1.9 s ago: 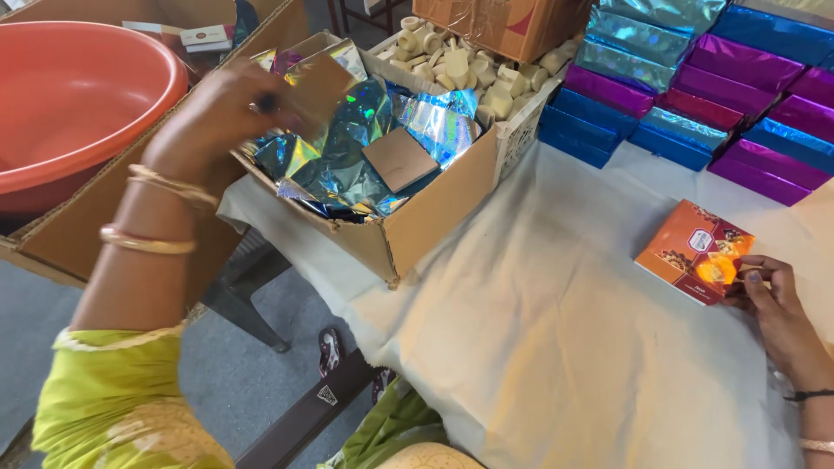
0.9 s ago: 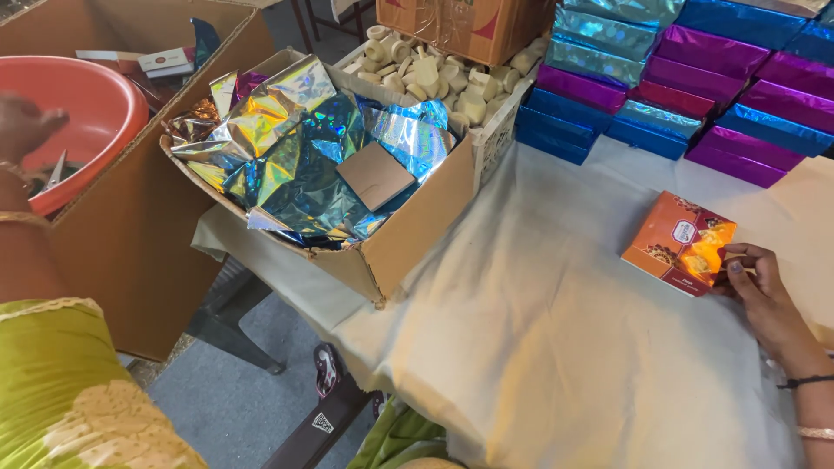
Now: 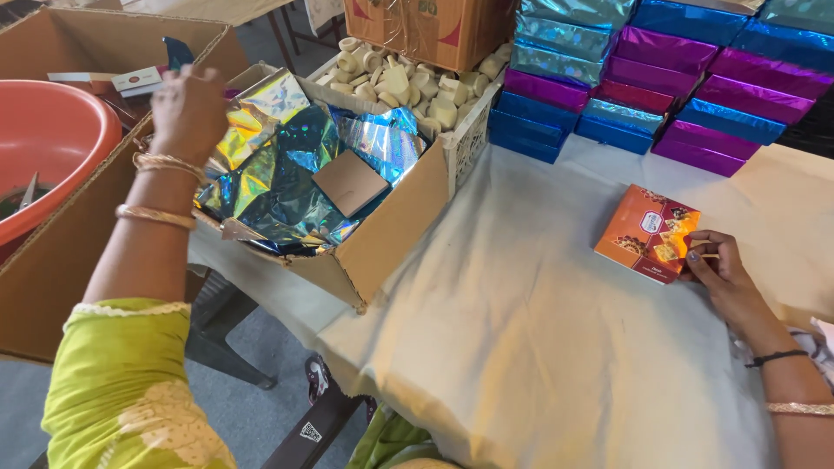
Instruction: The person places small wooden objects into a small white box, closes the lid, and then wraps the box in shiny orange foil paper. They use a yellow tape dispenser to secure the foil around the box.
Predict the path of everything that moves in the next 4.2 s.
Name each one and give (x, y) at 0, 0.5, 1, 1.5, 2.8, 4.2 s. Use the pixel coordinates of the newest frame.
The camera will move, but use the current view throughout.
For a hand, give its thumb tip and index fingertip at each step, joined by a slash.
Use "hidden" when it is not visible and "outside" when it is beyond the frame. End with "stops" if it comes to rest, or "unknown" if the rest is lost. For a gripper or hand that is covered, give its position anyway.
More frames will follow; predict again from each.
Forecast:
orange foil sheet with silver back: hidden hidden hidden (171, 150) hidden (345, 143)
left hand: (227, 106)/(221, 92) (178, 106)/(169, 89) (190, 101)/(185, 87) (176, 119)/(171, 108) unknown
right hand: (692, 254)/(693, 240) (697, 256)/(700, 241) (696, 258)/(699, 243) (697, 257)/(701, 241) (691, 259)/(698, 239) (433, 114)/(430, 102)

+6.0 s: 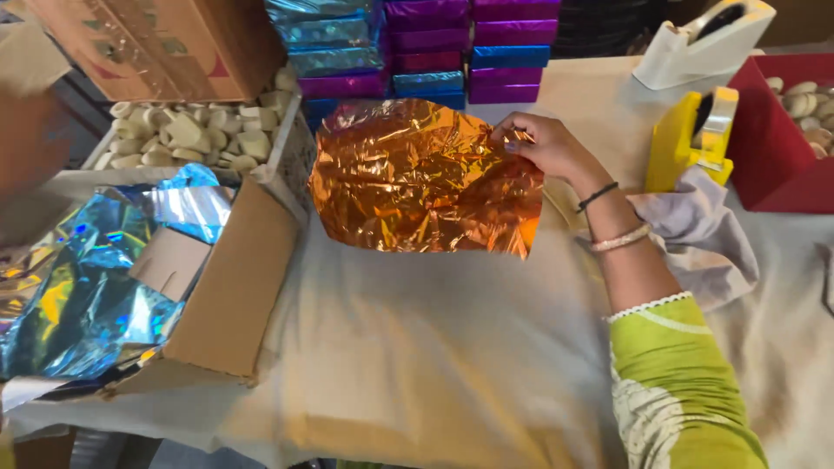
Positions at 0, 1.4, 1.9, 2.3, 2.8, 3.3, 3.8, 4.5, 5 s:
orange printed small box: hidden hidden hidden hidden hidden hidden (516, 122) (556, 124) (551, 106)
orange foil sheet with silver back: (425, 179) (470, 193) (469, 190) (470, 186) (472, 185) (468, 186) (460, 184) (472, 187) (475, 189)
right hand: (505, 147)/(497, 137) (532, 141)/(534, 133) (535, 143)/(537, 137) (539, 141)/(541, 135) (556, 153)/(554, 145) (535, 146)/(525, 141) (522, 139)/(516, 143) (572, 133)/(586, 122) (531, 144)/(536, 119)

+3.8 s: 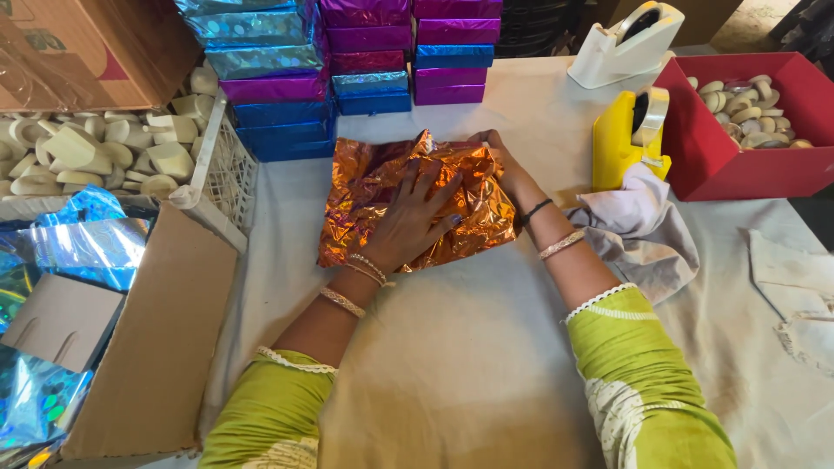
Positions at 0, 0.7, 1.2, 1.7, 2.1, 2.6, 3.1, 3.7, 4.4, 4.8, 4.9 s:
orange printed small box: (477, 141) (518, 138) (529, 139) stops
left hand: (456, 220)/(457, 176) (455, 231)/(458, 191) (455, 230)/(459, 196) (451, 231)/(456, 193) (448, 231)/(453, 193) (450, 232)/(453, 193) (449, 231)/(452, 192) (431, 225)/(434, 195) (366, 176)/(377, 156) (332, 141)/(329, 123) (328, 147)/(325, 128)
right hand: (473, 144)/(467, 147) (523, 133)/(535, 120) (486, 152)/(489, 124) (471, 176)/(463, 147) (476, 171)/(468, 144) (497, 158)/(496, 145) (523, 140)/(539, 121) (458, 269)/(441, 233) (508, 184)/(492, 170) (515, 148)/(508, 142) (517, 148)/(512, 143)

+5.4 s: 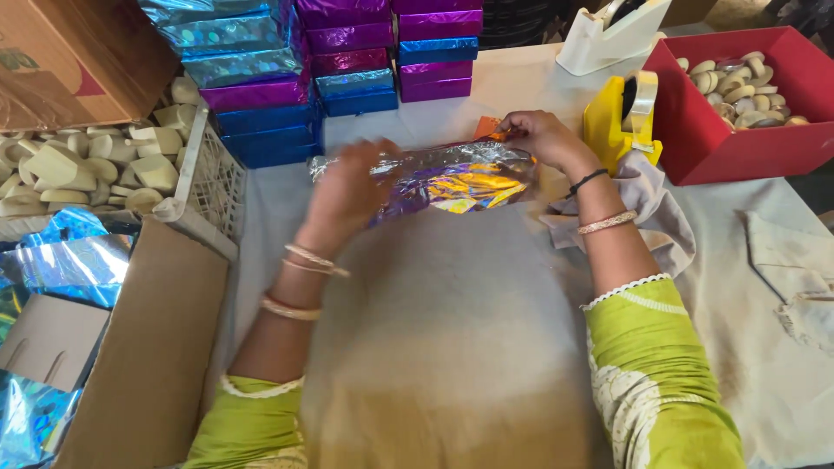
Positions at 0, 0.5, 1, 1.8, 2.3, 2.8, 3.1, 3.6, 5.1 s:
orange printed small box: (493, 130) (499, 151) (496, 162) (367, 151) (390, 136) (390, 127) (393, 132) (409, 91) (418, 128)
orange foil sheet with silver back: (427, 179) (415, 205) (396, 198) (410, 223) (392, 207) (396, 199) (397, 198) (402, 201) (398, 191)
left hand: (395, 170)/(392, 155) (441, 231)/(433, 197) (446, 238)/(451, 192) (453, 236)/(456, 225) (452, 237)/(448, 220) (451, 240)/(464, 206) (452, 239)/(467, 201) (478, 233)/(487, 200) (465, 231)/(479, 206)
right hand: (505, 145)/(500, 134) (515, 132)/(537, 118) (512, 146)/(517, 139) (423, 124)/(422, 96) (431, 123)/(448, 89) (431, 135)/(437, 85) (424, 143)/(432, 95) (448, 88)/(473, 45) (426, 137)/(430, 92)

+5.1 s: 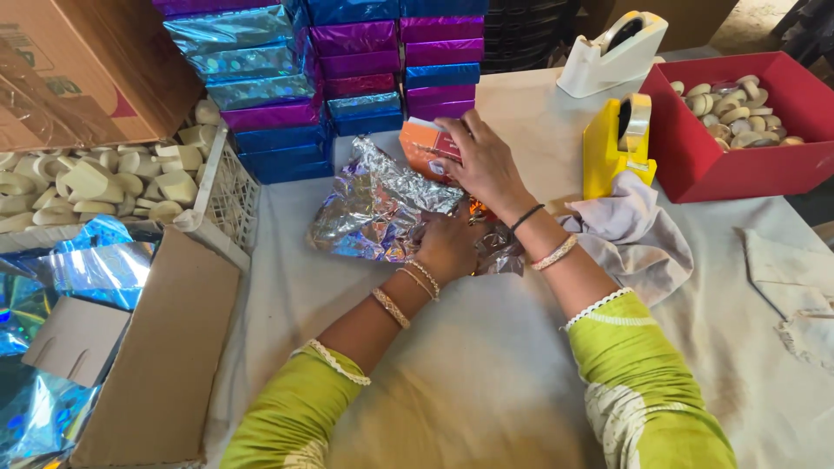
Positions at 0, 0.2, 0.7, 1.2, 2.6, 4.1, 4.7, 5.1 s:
orange printed small box: (433, 150) (433, 132) (415, 156) (405, 164) (424, 191) (435, 187) stops
orange foil sheet with silver back: (407, 211) (403, 209) (400, 210) (431, 216) (413, 202) (419, 192) (426, 184) (423, 177)
left hand: (471, 250)/(484, 227) (473, 251)/(490, 220) (477, 257)/(481, 228) (465, 249)/(471, 240) (445, 235)/(421, 175) (436, 233)/(431, 175) (424, 231)/(429, 182) (424, 226)/(428, 182)
right hand: (435, 160)/(440, 119) (437, 146)/(446, 101) (420, 164)/(425, 121) (425, 179)/(420, 142) (473, 190)/(467, 169) (482, 159)/(488, 164) (485, 174)/(486, 163) (501, 172)/(499, 157)

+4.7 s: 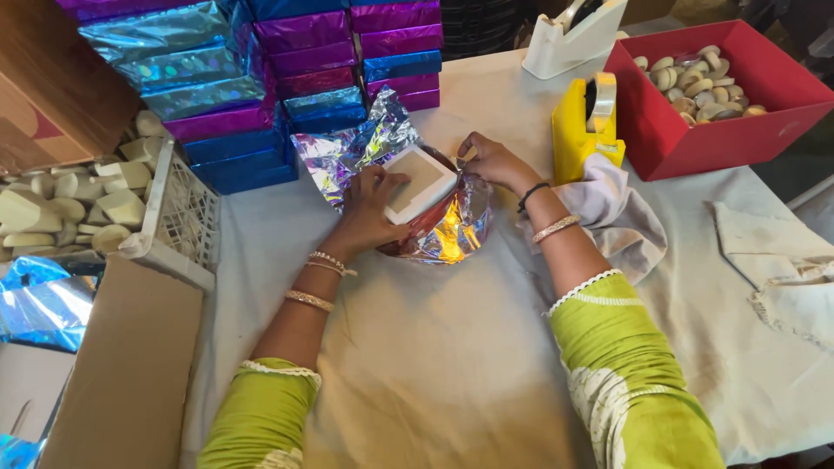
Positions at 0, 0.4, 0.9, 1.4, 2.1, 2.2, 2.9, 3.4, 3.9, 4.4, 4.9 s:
orange printed small box: (416, 185) (412, 182) (407, 180) (395, 172) (398, 177) (398, 175) (407, 183) stops
orange foil sheet with silver back: (404, 182) (399, 176) (389, 172) (385, 163) (385, 171) (386, 167) (389, 171) (397, 169) stops
left hand: (406, 232)/(406, 181) (406, 226)/(405, 181) (402, 223)/(396, 181) (386, 194)/(394, 186) (397, 189)/(382, 192) (404, 190)/(388, 189) (391, 195)/(379, 193) (384, 194)/(372, 191) (383, 195)/(372, 193) (375, 189)/(366, 186) (383, 194)/(376, 184)
right hand: (464, 166)/(464, 154) (480, 164)/(476, 148) (493, 243)/(455, 205) (437, 154)/(442, 149) (454, 188)/(438, 163) (453, 180)/(446, 165) (447, 175)/(446, 157) (450, 154)/(447, 154) (452, 161)/(440, 145) (453, 161)/(445, 146) (444, 173)/(432, 155)

